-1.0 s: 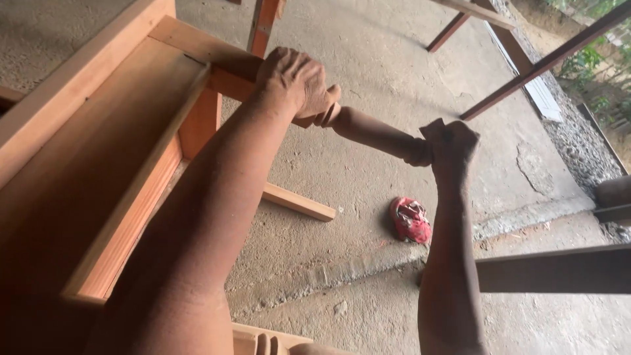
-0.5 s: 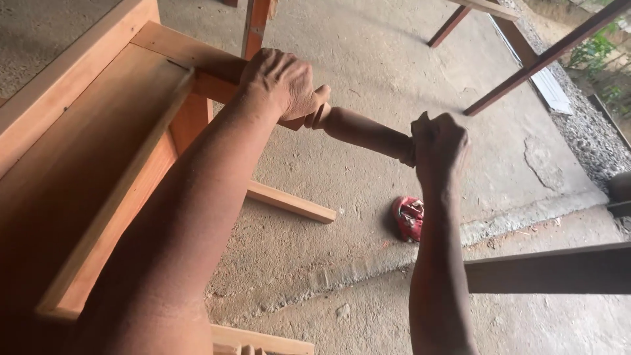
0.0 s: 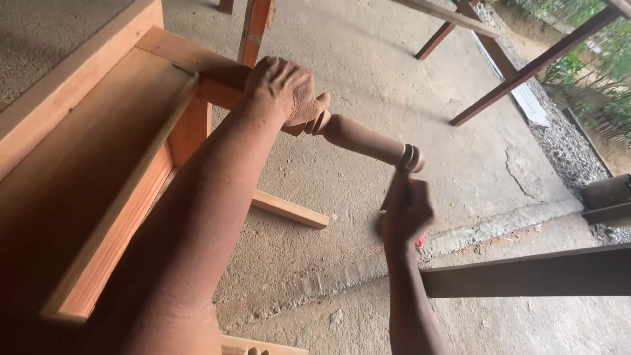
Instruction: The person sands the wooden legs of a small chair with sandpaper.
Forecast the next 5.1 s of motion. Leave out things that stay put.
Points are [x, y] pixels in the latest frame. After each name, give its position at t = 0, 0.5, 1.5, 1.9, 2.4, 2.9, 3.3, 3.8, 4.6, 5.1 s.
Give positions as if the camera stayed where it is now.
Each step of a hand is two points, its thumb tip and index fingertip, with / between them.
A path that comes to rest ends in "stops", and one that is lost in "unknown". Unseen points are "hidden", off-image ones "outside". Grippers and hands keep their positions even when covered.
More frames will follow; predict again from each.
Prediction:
small piece of brown sandpaper: [393, 190] [413, 140] [436, 175] [392, 169] [382, 169] [408, 134] [411, 142] [419, 133] [458, 158] [412, 138]
left hand: [323, 94]/[289, 98] [324, 97]/[295, 90] [323, 90]/[294, 90] [315, 93]/[280, 100] [319, 95]/[288, 88] [316, 93]/[297, 102] [319, 86]/[304, 95] [324, 82]/[311, 90] [319, 77]/[313, 84] [314, 81]/[308, 85]
right hand: [409, 168]/[408, 180] [415, 128]/[415, 150] [425, 175]/[427, 172] [401, 174]/[389, 178] [390, 174]/[387, 179] [413, 128]/[424, 141] [407, 140]/[417, 155] [419, 128]/[429, 143] [445, 145]/[449, 158] [412, 133]/[418, 145]

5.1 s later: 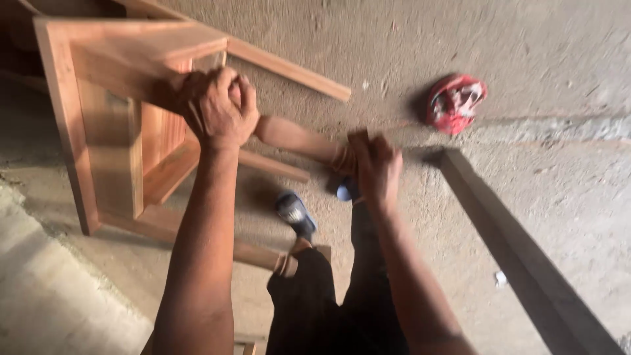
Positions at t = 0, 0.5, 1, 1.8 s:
small piece of brown sandpaper: [357, 142] [354, 137] [362, 143] [373, 148]

